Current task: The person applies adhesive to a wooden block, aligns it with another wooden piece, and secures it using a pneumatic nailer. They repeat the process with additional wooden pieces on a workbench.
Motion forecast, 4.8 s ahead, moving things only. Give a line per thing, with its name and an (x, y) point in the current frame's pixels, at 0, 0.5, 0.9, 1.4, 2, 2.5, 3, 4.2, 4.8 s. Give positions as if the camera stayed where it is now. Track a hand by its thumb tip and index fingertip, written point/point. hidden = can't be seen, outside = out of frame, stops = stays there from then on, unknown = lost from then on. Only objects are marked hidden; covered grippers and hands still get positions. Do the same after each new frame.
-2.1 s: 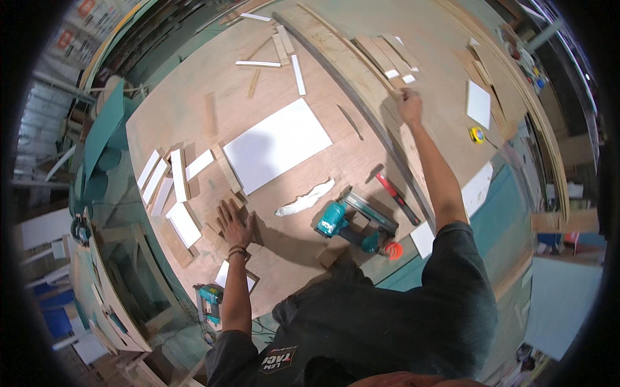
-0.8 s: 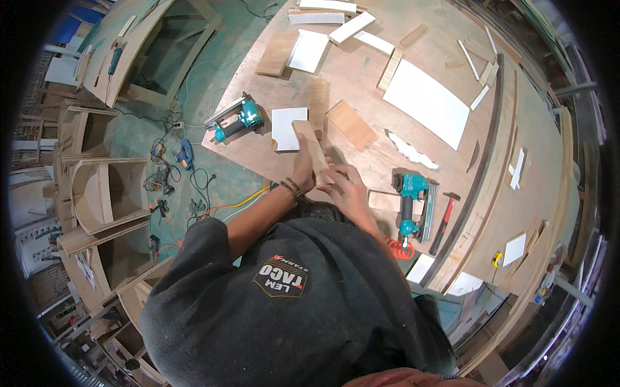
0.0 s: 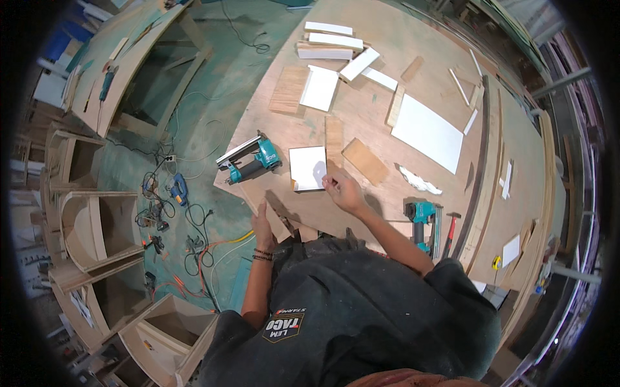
plain plywood block: (265, 211) (224, 215) (230, 210) (231, 209) (231, 209) (231, 208) stops
white laminated plywood strip: (359, 64) (359, 64) (358, 68) (351, 97) stops
white laminated plywood strip: (380, 78) (380, 78) (380, 78) (370, 74) (363, 103) (363, 103) hidden hidden hidden
white laminated plywood strip: (325, 53) (325, 53) (325, 53) (325, 53) (325, 53) (326, 59) (364, 96) (364, 96) hidden
white laminated plywood strip: (335, 41) (335, 41) (335, 41) (335, 41) (335, 41) (335, 41) (335, 41) (331, 45) (372, 96)
left hand: (261, 200)/(270, 203) (229, 202)/(232, 211) (238, 201)/(235, 211) (238, 202)/(234, 215) (238, 203)/(236, 211) (239, 201)/(237, 209) (238, 200)/(238, 207) stops
right hand: (325, 183)/(326, 180) (343, 107)/(342, 101) (362, 80)/(353, 67) (359, 95)/(369, 81) (358, 91)/(365, 80) (348, 66)/(352, 58) (376, 91)/(381, 85) (335, 56)/(336, 43) (386, 90)/(390, 90)

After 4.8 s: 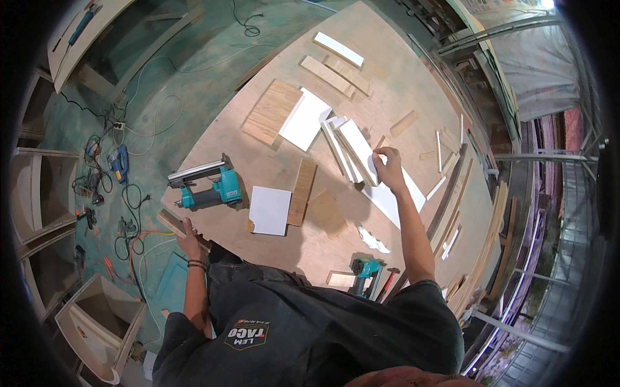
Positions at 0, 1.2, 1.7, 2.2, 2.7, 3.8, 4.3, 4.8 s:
plain plywood block: (180, 228) (179, 231) (178, 236) (177, 229) (177, 238) (334, 161) (334, 147) (351, 182)
white laminated plywood strip: (348, 74) (348, 74) (350, 76) (385, 156) hidden hidden hidden hidden
white laminated plywood strip: (339, 49) (339, 49) (339, 49) (339, 49) (334, 48) (375, 154) (383, 150) (387, 220)
left hand: (186, 218)/(186, 223) (184, 221)/(184, 225) (183, 223)/(184, 228) (184, 220)/(184, 224) (184, 227)/(183, 232) (358, 160)/(326, 155) (353, 147)/(333, 145) (360, 198)/(341, 191)
right hand: (375, 150)/(378, 148) (370, 139)/(381, 127) (353, 96)/(367, 89) (377, 166)/(390, 151) (344, 67)/(353, 50) (380, 139)/(369, 132) (379, 152)/(366, 143) (382, 211)/(356, 199)

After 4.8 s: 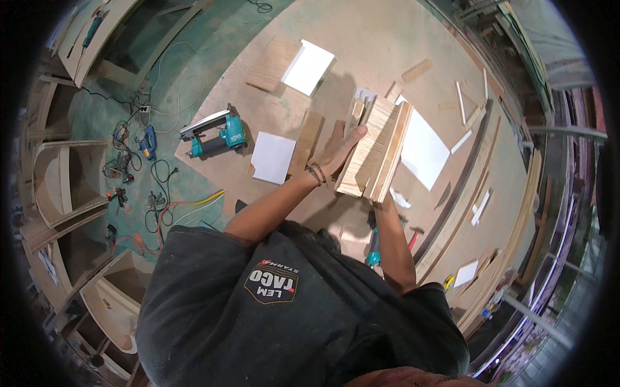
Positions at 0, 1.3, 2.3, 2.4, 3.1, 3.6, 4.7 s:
plain plywood block: (355, 118) hidden hidden hidden (340, 131) (327, 144) (253, 161)
white laminated plywood strip: (391, 150) (278, 242) (287, 190) (292, 189) (378, 155) (379, 164) hidden
left hand: (363, 130)/(349, 131) (246, 232)/(252, 217) (252, 188)/(260, 187) (255, 185)/(263, 183) (353, 128)/(339, 126) (351, 138)/(336, 130) (265, 166)/(252, 159)
right hand: (393, 151)/(366, 140) (281, 235)/(255, 234) (307, 188)/(285, 182) (310, 186)/(287, 179) (382, 146)/(365, 133) (383, 153)/(377, 155) (284, 173)/(304, 162)

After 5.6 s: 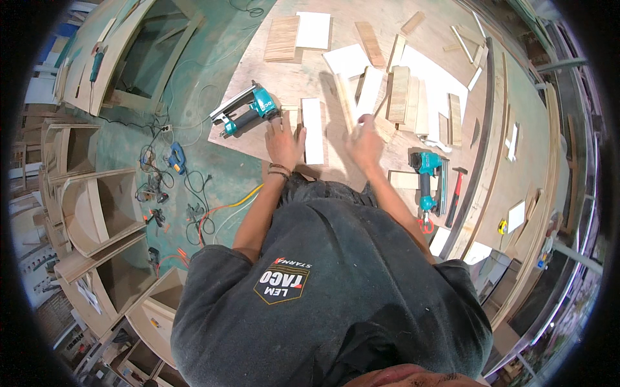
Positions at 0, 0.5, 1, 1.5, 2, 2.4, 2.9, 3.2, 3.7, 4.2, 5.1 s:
white laminated plywood strip: (346, 104) (331, 122) (330, 125) (336, 126) hidden hidden hidden hidden hidden hidden hidden
white laminated plywood strip: (369, 93) (369, 93) (369, 93) (368, 90) (317, 120) (318, 127) (318, 127) (318, 127) (318, 127) (318, 127) hidden
white laminated plywood strip: (398, 94) (398, 94) (398, 94) (398, 94) (398, 94) (399, 92) (335, 111) (341, 119) (336, 126) (339, 120) (339, 120)
white laminated plywood strip: (411, 103) (411, 103) (411, 103) (411, 103) (411, 103) (411, 103) (411, 103) (411, 103) (411, 103) (415, 100) (316, 118)
left hand: (305, 132)/(285, 111) (323, 131)/(310, 112) (329, 137)/(309, 112) (333, 136)/(313, 111) (319, 126)/(311, 122) (320, 126)/(314, 123) (318, 128)/(312, 126) (319, 127)/(313, 125) (318, 127)/(313, 126) (326, 132)/(302, 117) (317, 123)/(304, 109)
right hand: (348, 133)/(361, 121) (324, 148)/(341, 127) (330, 149)/(339, 129) (352, 106)/(371, 106) (317, 152)/(334, 130) (390, 107)/(410, 97) (350, 125)/(351, 122) (358, 133)/(353, 127) (341, 141)/(343, 126) (402, 116)/(423, 109) (331, 146)/(333, 142)

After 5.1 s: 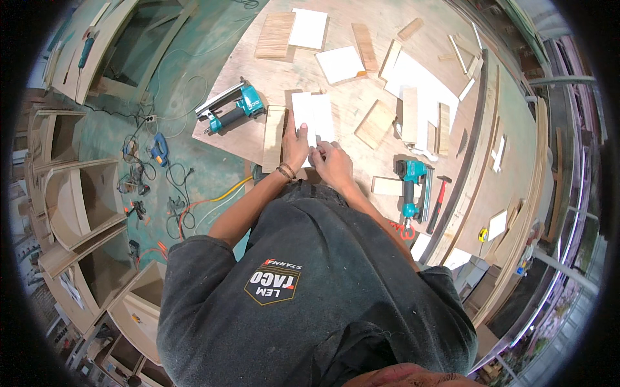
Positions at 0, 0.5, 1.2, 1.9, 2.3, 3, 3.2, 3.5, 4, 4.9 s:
white laminated plywood strip: (410, 114) (410, 114) (334, 123) (341, 121) (341, 121) (341, 121) (341, 121) (341, 121) (341, 121) hidden
white laminated plywood strip: (398, 114) (398, 114) (398, 114) (398, 114) (416, 114) (308, 123) (306, 122) (304, 129) stops
wood-grain plywood strip: (444, 129) (444, 129) (444, 129) (444, 129) (444, 129) (444, 129) (444, 129) (444, 129) (434, 107) (324, 127)
left hand: (303, 125)/(291, 110) (305, 128)/(292, 112) (303, 125)/(287, 112) (303, 124)/(288, 112) (309, 122)/(292, 109) (294, 116)/(294, 104) (302, 120)/(293, 108) (297, 121)/(287, 108) (300, 120)/(289, 106) (289, 123)/(279, 114)
right hand: (316, 150)/(318, 145) (373, 127)/(382, 117) (350, 136)/(339, 135) (342, 134)/(349, 127) (407, 120)/(424, 120) (304, 143)/(321, 123) (306, 143)/(320, 124) (391, 114)/(401, 112) (420, 122)/(431, 126) (342, 138)/(352, 131)

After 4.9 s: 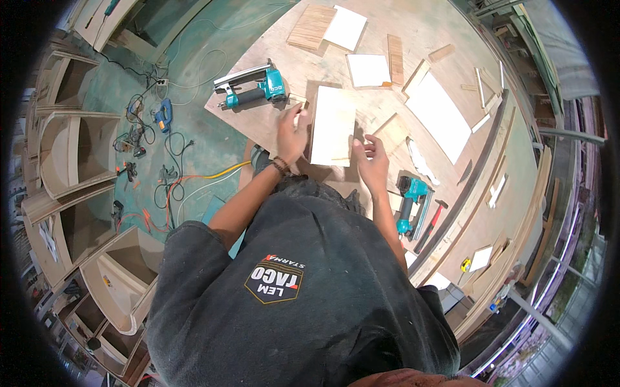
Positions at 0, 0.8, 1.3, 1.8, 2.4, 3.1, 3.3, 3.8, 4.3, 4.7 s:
plain plywood block: (294, 121) (285, 120) (345, 114) (365, 140) (348, 130) (342, 128) (337, 125) (337, 126) (333, 132) (333, 132)
white laminated plywood strip: (322, 126) (322, 126) (322, 126) (315, 125) (312, 122) (305, 120) (300, 119) (302, 118) (277, 110) (263, 113)
left hand: (307, 116)/(298, 104) (291, 131)/(283, 122) (323, 126)/(324, 107) (321, 116)/(321, 111) (319, 113)/(321, 112) (313, 111)/(315, 114) (307, 110)/(308, 113) (315, 107)/(308, 106) (288, 105)/(282, 95) (255, 88)/(240, 83)
right hand: (356, 142)/(366, 138) (368, 128)/(369, 125) (331, 148)/(333, 140) (362, 154)/(363, 149) (348, 146)/(350, 143) (337, 143)/(338, 138) (332, 143)/(333, 139) (331, 142)/(336, 131) (456, 163)/(460, 159) (491, 181)/(493, 186)

